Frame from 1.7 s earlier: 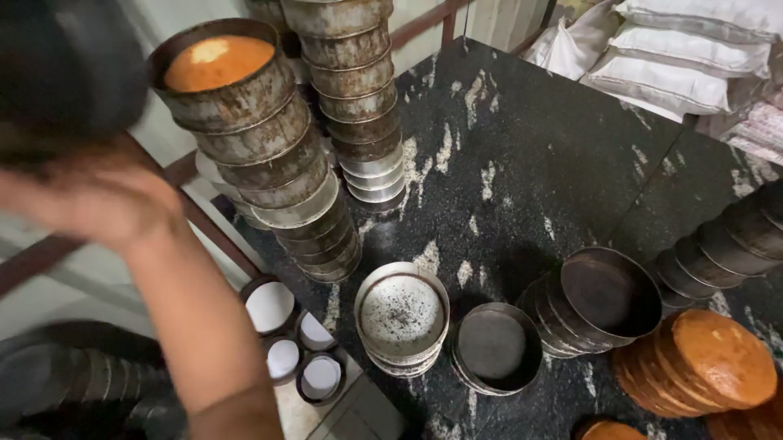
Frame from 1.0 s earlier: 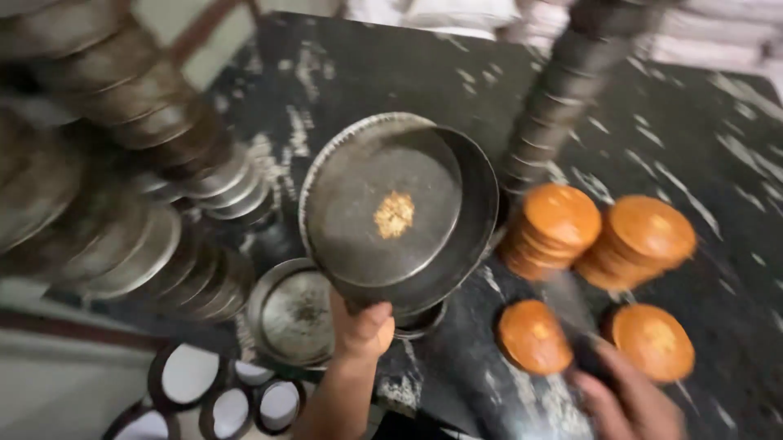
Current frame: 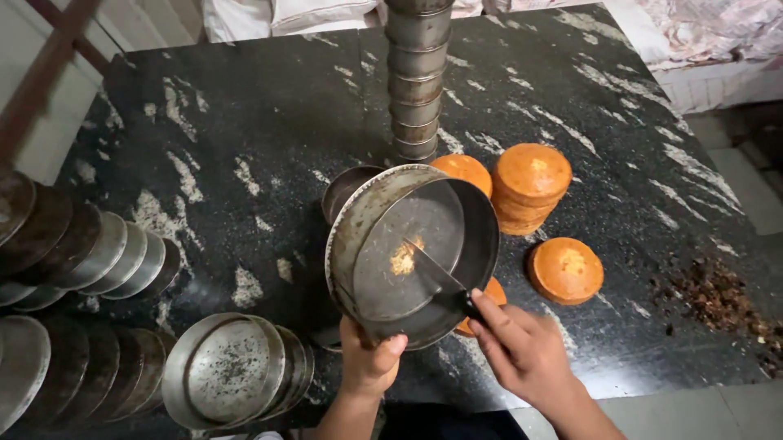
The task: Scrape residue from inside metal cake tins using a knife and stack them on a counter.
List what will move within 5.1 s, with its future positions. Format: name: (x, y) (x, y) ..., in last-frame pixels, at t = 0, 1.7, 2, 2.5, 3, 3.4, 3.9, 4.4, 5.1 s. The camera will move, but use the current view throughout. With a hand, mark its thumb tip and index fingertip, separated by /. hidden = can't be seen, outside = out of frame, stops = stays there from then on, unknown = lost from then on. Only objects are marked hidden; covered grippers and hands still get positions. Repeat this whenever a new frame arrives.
round metal cake tin: (412, 257) hidden (501, 241) (498, 252) (519, 267) (521, 273) (558, 350) (560, 303) (557, 301)
black-handled knife: (449, 282) (717, 388) (737, 416) (687, 431) (707, 417) outside (652, 345) (641, 347) (565, 328)
right hand: (477, 324)/(476, 289) (674, 401)/(686, 393) (714, 426)/(725, 435) outside (725, 427)/(677, 418) (649, 437)/outside (626, 367)/(632, 337) (616, 376)/(623, 351) (591, 382)/(592, 341)

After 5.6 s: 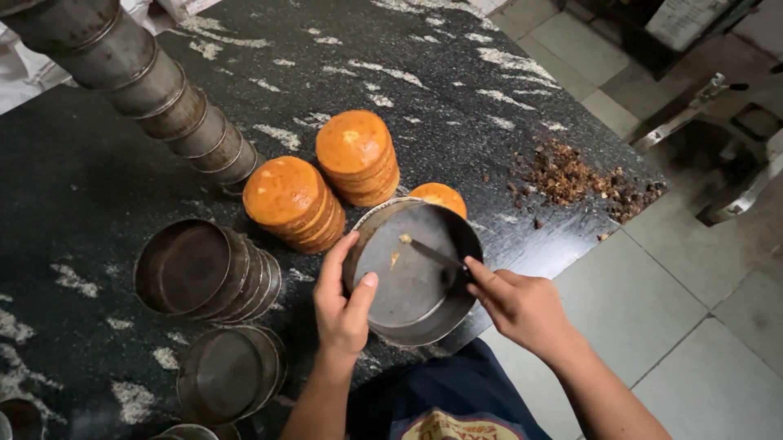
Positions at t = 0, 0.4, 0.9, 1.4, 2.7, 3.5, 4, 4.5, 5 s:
round metal cake tin: (414, 271) (411, 274) (384, 268) (393, 268) (407, 269) (403, 267) (400, 267) (407, 266) (410, 261)
black-handled knife: (443, 259) (422, 298) (580, 247) (594, 256) (418, 299) (431, 281) (440, 257) (422, 290) (408, 298)
left hand: (370, 277)/(355, 236) (368, 279)/(355, 238) (342, 276)/(325, 239) (352, 271)/(339, 235) (376, 276)/(357, 239) (367, 277)/(347, 240) (364, 279)/(341, 245) (371, 277)/(349, 241) (374, 271)/(352, 235)
right hand: (472, 291)/(468, 260) (463, 320)/(451, 292) (547, 276)/(555, 254) (587, 278)/(597, 278) (449, 312)/(447, 283) (453, 301)/(455, 273) (449, 308)/(450, 278) (438, 317)/(436, 287) (444, 308)/(445, 280)

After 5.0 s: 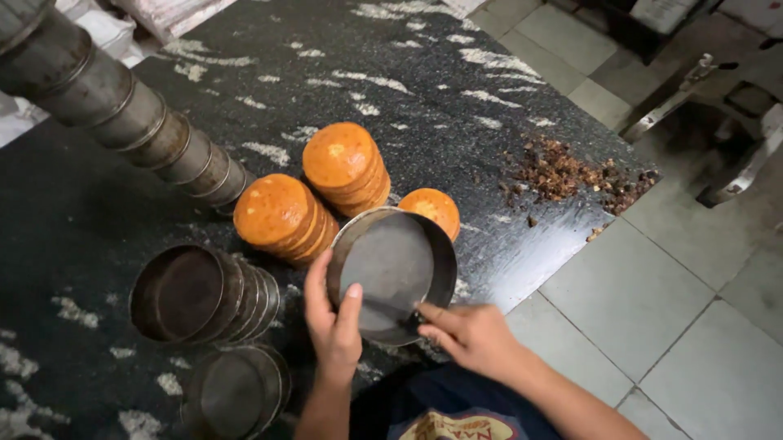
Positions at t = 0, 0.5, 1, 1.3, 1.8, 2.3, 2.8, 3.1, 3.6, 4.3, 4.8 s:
round metal cake tin: (391, 276) (427, 270) (404, 258) (402, 260) (403, 257) (398, 248) (390, 248) (386, 250) (382, 248) (380, 252) (356, 250)
black-handled knife: (394, 313) (494, 204) (444, 259) (422, 278) (400, 291) (415, 281) (437, 270) (419, 269) (432, 262) (403, 285) (575, 265)
left hand: (356, 290)/(331, 255) (377, 306)/(344, 254) (373, 300)/(345, 265) (374, 302)/(337, 269) (370, 302)/(338, 267) (370, 293)/(332, 258) (365, 295)/(325, 261) (364, 298)/(323, 266) (361, 297)/(317, 267) (356, 293)/(318, 262) (337, 296)/(304, 264)
right hand: (431, 319)/(429, 291) (493, 247)/(499, 211) (470, 302)/(466, 270) (442, 319)/(435, 289) (454, 314)/(439, 280) (459, 301)/(454, 273) (462, 295)/(459, 266) (456, 301)/(451, 274) (452, 301)/(449, 274) (446, 311)/(439, 284) (553, 292)/(553, 277)

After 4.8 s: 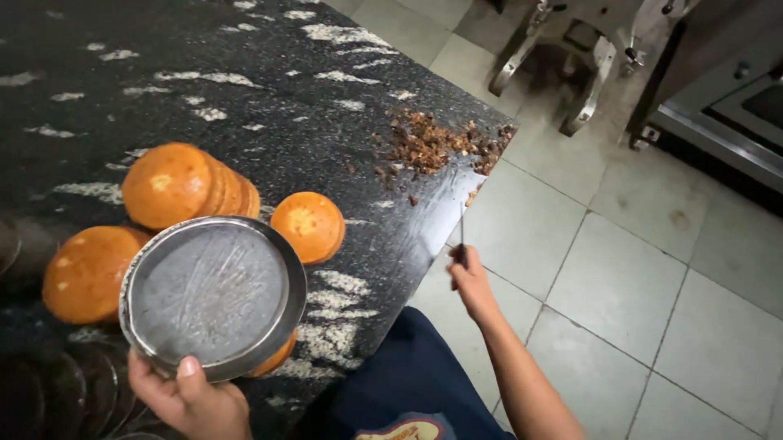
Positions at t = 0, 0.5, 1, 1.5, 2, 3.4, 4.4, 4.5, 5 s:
round metal cake tin: (213, 298) (264, 247) (300, 200) (305, 198) (298, 194) (309, 188) (308, 190) (309, 190) (317, 187)
black-handled knife: (462, 238) (481, 200) (504, 204) (494, 172) (508, 134) (509, 141) (514, 146) (515, 149) (530, 165)
left hand: (195, 364)/(144, 336) (246, 300)/(204, 276) (286, 246)/(244, 227) (291, 241)/(250, 223) (284, 235)/(244, 213) (295, 227)/(255, 210) (294, 227)/(254, 209) (295, 226)/(255, 208) (301, 226)/(262, 202)
right hand: (449, 270)/(446, 255) (479, 216)/(487, 212) (500, 223)/(506, 220) (514, 187)/(502, 174) (513, 148)/(513, 151) (531, 155)/(525, 143) (518, 138)/(503, 152) (518, 142)/(502, 156) (531, 159)/(517, 174)

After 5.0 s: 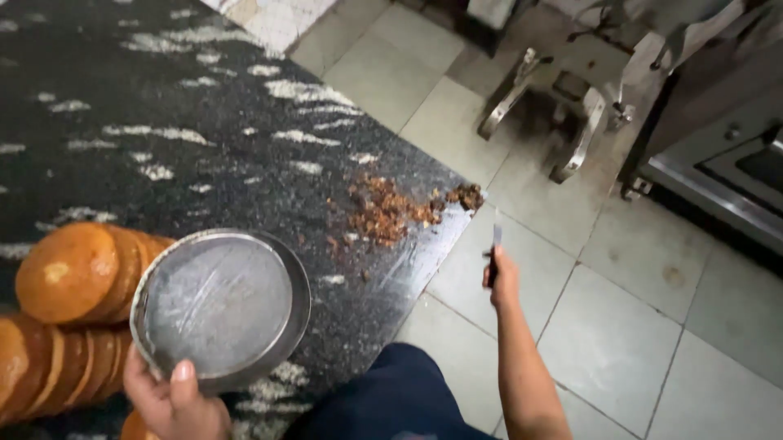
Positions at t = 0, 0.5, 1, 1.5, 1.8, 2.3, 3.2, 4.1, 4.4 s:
round metal cake tin: (220, 310) (217, 316) (216, 319) (219, 323) (221, 322) (230, 328) (195, 351) (126, 429) (135, 409)
black-handled knife: (495, 248) (475, 201) (468, 202) (476, 208) (492, 208) (488, 243) (473, 259) (397, 209) (401, 171)
left hand: (188, 368)/(145, 337) (183, 373)/(143, 345) (178, 378)/(138, 347) (181, 382)/(139, 351) (181, 383)/(142, 349) (190, 382)/(154, 349) (150, 420)/(116, 387) outside outside
right hand: (496, 243)/(482, 256) (484, 211)/(481, 233) (476, 209)/(478, 231) (484, 216)/(486, 238) (498, 208)/(487, 231) (478, 251)/(479, 264) (461, 286)/(466, 278) (406, 227)/(403, 221) (402, 204)/(410, 180)

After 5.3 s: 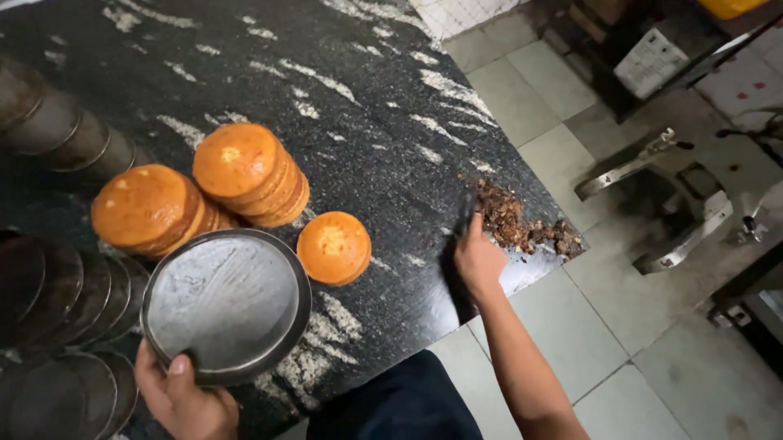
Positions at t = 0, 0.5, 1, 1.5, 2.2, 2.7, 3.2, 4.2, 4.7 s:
round metal cake tin: (226, 307) (215, 316) (219, 314) (246, 283) (242, 280) (259, 277) (257, 274) (291, 259) (308, 254)
black-handled knife: (469, 210) (422, 219) (417, 203) (381, 256) (494, 226) (516, 242) (521, 259) (548, 292) (553, 249)
left hand: (185, 359)/(154, 330) (172, 375)/(141, 345) (171, 373)/(141, 342) (197, 335)/(173, 299) (193, 327)/(172, 290) (211, 320)/(193, 282) (214, 319)/(194, 282) (250, 292)/(238, 254) (260, 286)/(251, 242)
right hand: (456, 240)/(468, 211) (422, 254)/(430, 227) (423, 227)/(429, 205) (395, 295)/(397, 265) (497, 256)/(507, 233) (532, 273)/(528, 250) (551, 298)/(537, 271) (552, 299)/(542, 316) (543, 275)/(559, 266)

